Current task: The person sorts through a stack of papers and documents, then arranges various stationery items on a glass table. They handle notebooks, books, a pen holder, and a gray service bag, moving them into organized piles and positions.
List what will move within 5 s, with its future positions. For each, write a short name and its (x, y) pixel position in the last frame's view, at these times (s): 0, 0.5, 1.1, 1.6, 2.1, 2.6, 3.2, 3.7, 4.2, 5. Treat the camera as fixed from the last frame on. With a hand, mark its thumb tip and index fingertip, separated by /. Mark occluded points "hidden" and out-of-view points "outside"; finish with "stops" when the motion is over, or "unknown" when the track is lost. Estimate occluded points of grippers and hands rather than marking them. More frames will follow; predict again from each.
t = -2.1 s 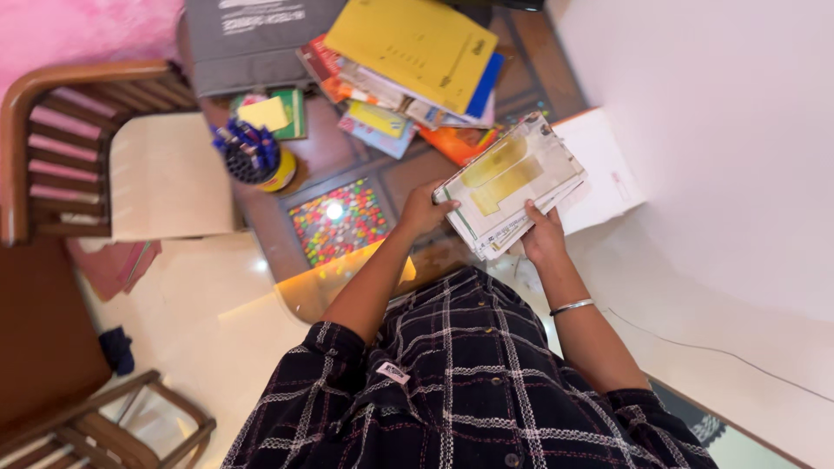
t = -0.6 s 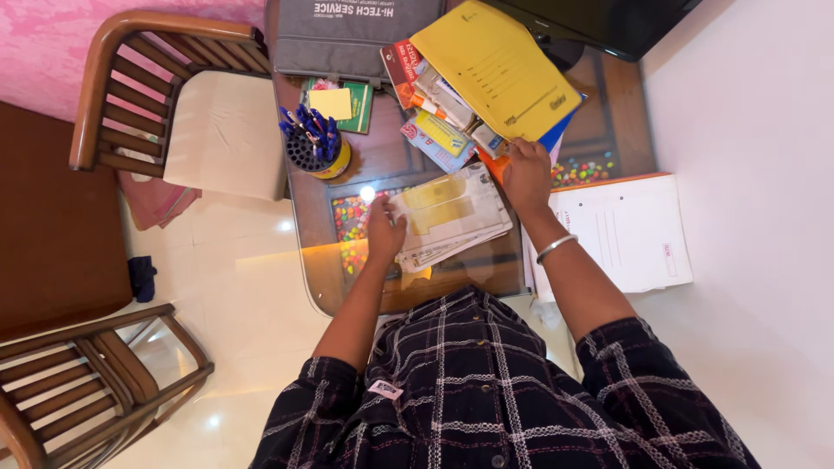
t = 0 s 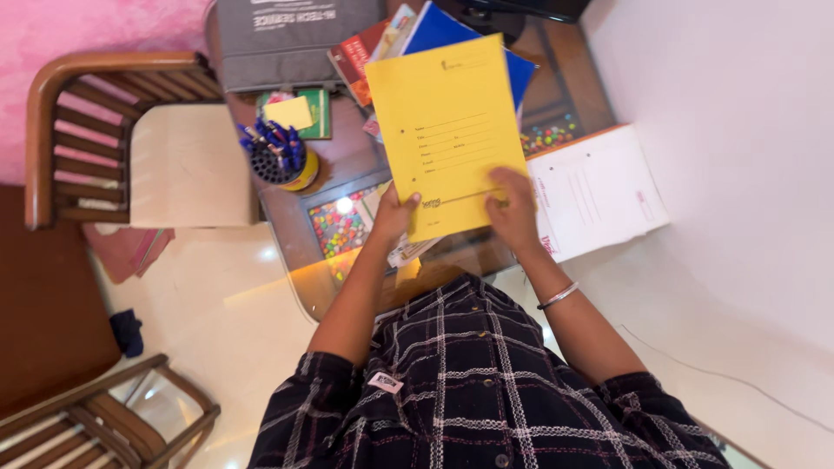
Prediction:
yellow file folder: (447, 137) (562, 201) (567, 213) (474, 231) stops
blue spiral notebook: (450, 33) (450, 33) (450, 33) (447, 78) (537, 179) (552, 208) (550, 210) (486, 236) stops
peacock cover notebook: hidden (401, 94) (401, 94) (401, 94) (401, 94) (401, 94) (396, 82) (407, 87) (547, 207) (535, 215)
left hand: (421, 194)/(418, 177) (459, 201)/(459, 183) (470, 152)/(468, 156) (422, 123)/(421, 113) (442, 190)/(455, 176) (480, 187)/(483, 172) (416, 147)/(407, 145) (405, 128)/(396, 129) (475, 196)/(482, 190) (471, 196)/(467, 173)
right hand: (489, 198)/(495, 181) (576, 236)/(583, 229) (552, 262)/(565, 267) (582, 261)/(594, 263) (575, 204)/(558, 190) (567, 235)/(574, 222) (568, 246)/(588, 248) (556, 228)/(564, 222) (578, 219)/(561, 201) (553, 248)/(552, 263)

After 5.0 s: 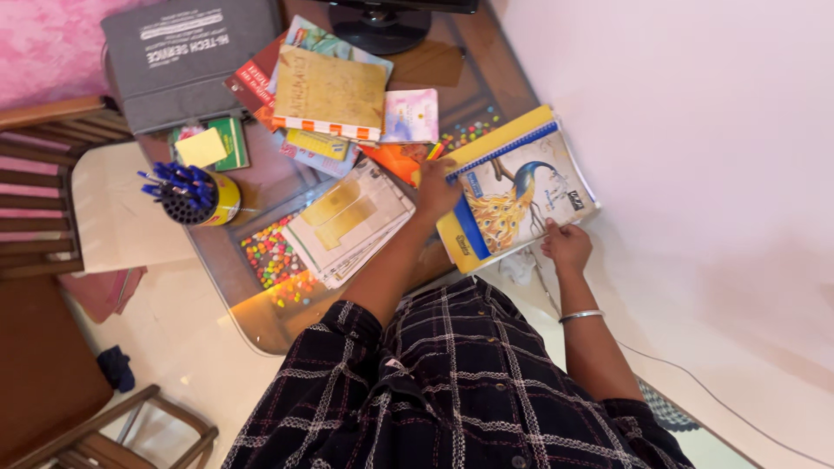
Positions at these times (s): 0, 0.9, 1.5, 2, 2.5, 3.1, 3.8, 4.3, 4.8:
peacock cover notebook: (528, 193) (546, 179) (546, 179) (546, 179) (546, 179) (546, 179) (546, 179) (546, 179) hidden
tan Mathematics notebook with striped spine: (330, 94) (336, 111) (455, 189) (456, 212) (409, 226) (376, 199) (398, 203) (400, 195) (502, 200)
hummingbird cover notebook: (328, 42) (328, 42) (328, 42) (328, 42) (347, 91) (540, 188) (523, 187) (521, 199) (521, 199)
left hand: (456, 183)/(448, 160) (337, 132)/(330, 126) (429, 171)/(434, 149) (393, 137)/(391, 123) (370, 125)/(360, 126) (456, 170)/(459, 161) (386, 218)/(353, 205) (400, 209)/(387, 194) (449, 176)/(439, 165)
right hand: (548, 220)/(549, 235) (537, 210)/(545, 202) (509, 178)/(483, 169) (475, 210)/(478, 193) (439, 225)/(441, 210) (545, 191)/(546, 182) (529, 204)/(544, 195) (476, 210)/(476, 202) (522, 203)/(530, 182)

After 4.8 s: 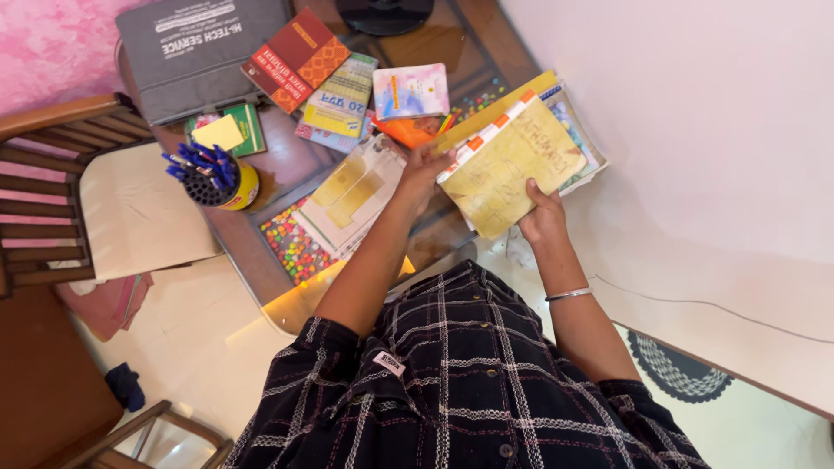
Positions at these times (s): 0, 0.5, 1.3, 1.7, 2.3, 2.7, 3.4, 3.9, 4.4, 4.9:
stack of white papers with gold print: (349, 199) (349, 199) (388, 200) (387, 192) (404, 183) (417, 176) (542, 166) (550, 169) stops
tan Mathematics notebook with striped spine: (512, 165) (542, 166) (533, 153) (533, 153) (533, 153) (533, 153) hidden hidden hidden hidden
red Hindi book: (296, 60) (296, 60) (296, 60) (296, 60) (296, 60) (296, 60) (296, 60) (296, 60) (271, 83) (299, 150)
left hand: (454, 156)/(444, 146) (484, 183)/(483, 174) (375, 208)/(345, 197) (395, 206)/(389, 188) (391, 205)/(387, 188) (398, 208)/(394, 192) (486, 185)/(477, 168) (408, 162)/(402, 155) (318, 141)/(310, 129) (330, 180)/(313, 169)
right hand: (528, 182)/(536, 162) (551, 187)/(556, 181) (554, 192)/(565, 192) (503, 186)/(508, 169) (445, 189)/(442, 174) (449, 180)/(450, 161) (558, 192)/(566, 199) (550, 180)/(575, 165) (444, 180)/(440, 167) (456, 171)/(435, 176)

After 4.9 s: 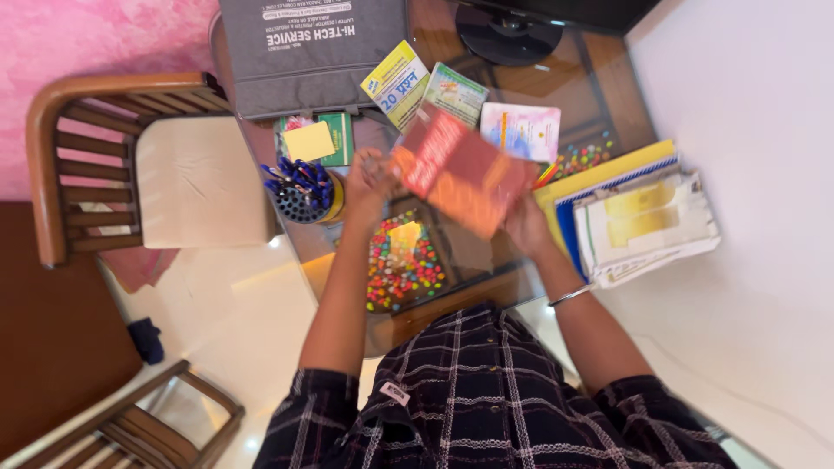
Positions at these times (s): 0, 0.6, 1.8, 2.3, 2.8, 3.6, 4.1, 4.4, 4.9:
red Hindi book: (459, 169) (439, 234) (412, 229) (416, 216) (416, 213) (421, 208) (410, 222) (407, 224) (416, 216)
yellow-green '20' question book: (453, 98) (453, 98) (453, 98) (453, 98) (453, 98) (453, 98) (453, 98) (453, 98) (397, 93)
yellow pen holder with blue pens: (306, 194) (306, 194) (306, 194) (306, 194) (248, 135) (213, 156) stops
gray Hi-Tech Service bag: (313, 50) (313, 50) (278, 25) (259, 19) stops
green notepad with flower cover: (336, 138) (336, 138) (336, 138) (336, 138) (336, 138) (377, 115) (362, 146) (299, 170) (299, 170)
yellow sticky note pad: (309, 142) (309, 142) (309, 142) (309, 142) (309, 142) (354, 106) (336, 143) (279, 203) (279, 203)
left hand: (394, 174)/(378, 159) (423, 249)/(423, 233) (311, 122)/(314, 111) (309, 154)/(323, 129) (333, 186)/(312, 126) (401, 136)/(396, 100) (367, 159)/(358, 111) (397, 143)/(377, 116) (388, 103)/(390, 91)
right hand: (523, 186)/(498, 186) (474, 234)/(478, 216) (441, 257)/(461, 242) (428, 252)/(466, 239) (424, 245)/(462, 233) (416, 258)/(448, 235) (421, 253)/(444, 232) (423, 255)/(443, 232) (413, 250)/(438, 228)

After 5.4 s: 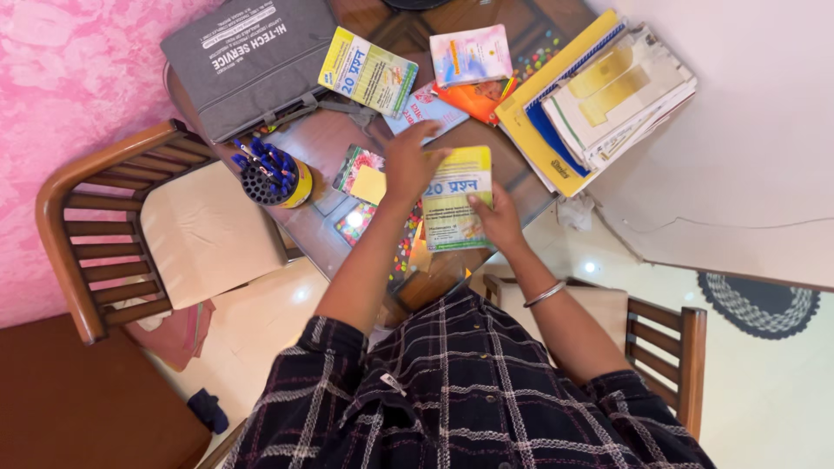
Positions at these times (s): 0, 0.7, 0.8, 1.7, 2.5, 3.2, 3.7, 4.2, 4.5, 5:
red Hindi book: (459, 199) (425, 218) (423, 220) (447, 160) hidden hidden hidden hidden hidden hidden
yellow-green '20' question book: (457, 198) (459, 206) (455, 206) (482, 183) (482, 183) (455, 252) hidden hidden hidden hidden
yellow-green '20' question book: (367, 73) (367, 73) (367, 73) (367, 73) (367, 73) (388, 86) (367, 83) (414, 197) (416, 198) (428, 201)
light blue Hindi book: (430, 111) (427, 114) (430, 112) (453, 217) (459, 197) (466, 208) (441, 204) hidden hidden hidden
orange book: (477, 99) (477, 99) (477, 99) (477, 99) (477, 99) (477, 99) (477, 99) (477, 99) (477, 99) (454, 111)
left hand: (447, 153)/(437, 128) (432, 170)/(422, 139) (429, 160)/(419, 128) (429, 185)/(436, 170) (436, 205)/(436, 186) (412, 120)/(402, 113) (393, 108)/(385, 101) (422, 217)/(422, 196) (420, 179)/(411, 160) (432, 141)/(438, 117)
right hand: (467, 196)/(468, 185) (473, 225)/(492, 196) (472, 233)/(490, 193) (509, 201)/(493, 205) (491, 215)/(492, 209) (490, 227)/(498, 207) (470, 228)/(488, 199) (483, 207)/(478, 201) (457, 219)/(469, 200) (457, 222)/(473, 199)

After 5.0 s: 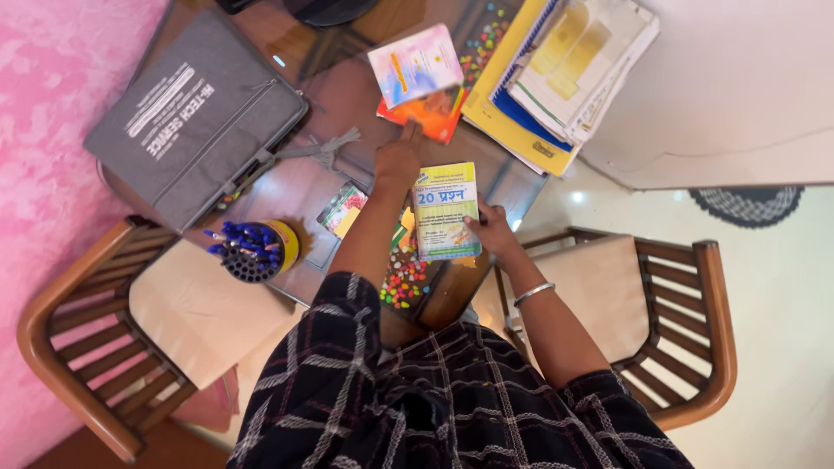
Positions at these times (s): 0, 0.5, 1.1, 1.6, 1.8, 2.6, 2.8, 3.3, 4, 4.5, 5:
yellow-green '20' question book: (447, 211) (462, 212) (468, 209) (479, 182) (477, 190) (483, 195) hidden hidden hidden hidden hidden
orange book: (427, 115) (419, 133) (418, 135) (452, 209) (450, 215) (455, 212) (456, 219) (464, 256) (450, 224) stops
pastel pink and blue book: (416, 65) (416, 65) (416, 65) (416, 65) (416, 65) (430, 95) (462, 147) (460, 213) (442, 179) stops
green notepad with flower cover: (344, 211) (344, 211) (344, 211) (344, 211) (344, 211) (344, 211) (344, 211) (366, 216) (386, 209) (386, 187) (348, 160)
left hand: (418, 150)/(416, 125) (429, 149)/(403, 158) (416, 150)/(415, 151) (437, 233)/(418, 226) (442, 158)/(422, 153) (433, 125)/(424, 101) (424, 199)/(430, 170) (385, 239)/(356, 242) (374, 218)/(369, 233) (368, 210)/(351, 188) (342, 187)/(331, 183)
right hand: (467, 220)/(475, 194) (470, 223)/(475, 194) (479, 213)/(480, 191) (472, 219)/(476, 202) (469, 224)/(472, 203) (472, 224)/(476, 202) (470, 224)/(473, 203) (477, 211)/(476, 204) (490, 218)/(489, 215) (488, 216)/(488, 214) (487, 203)/(489, 200)

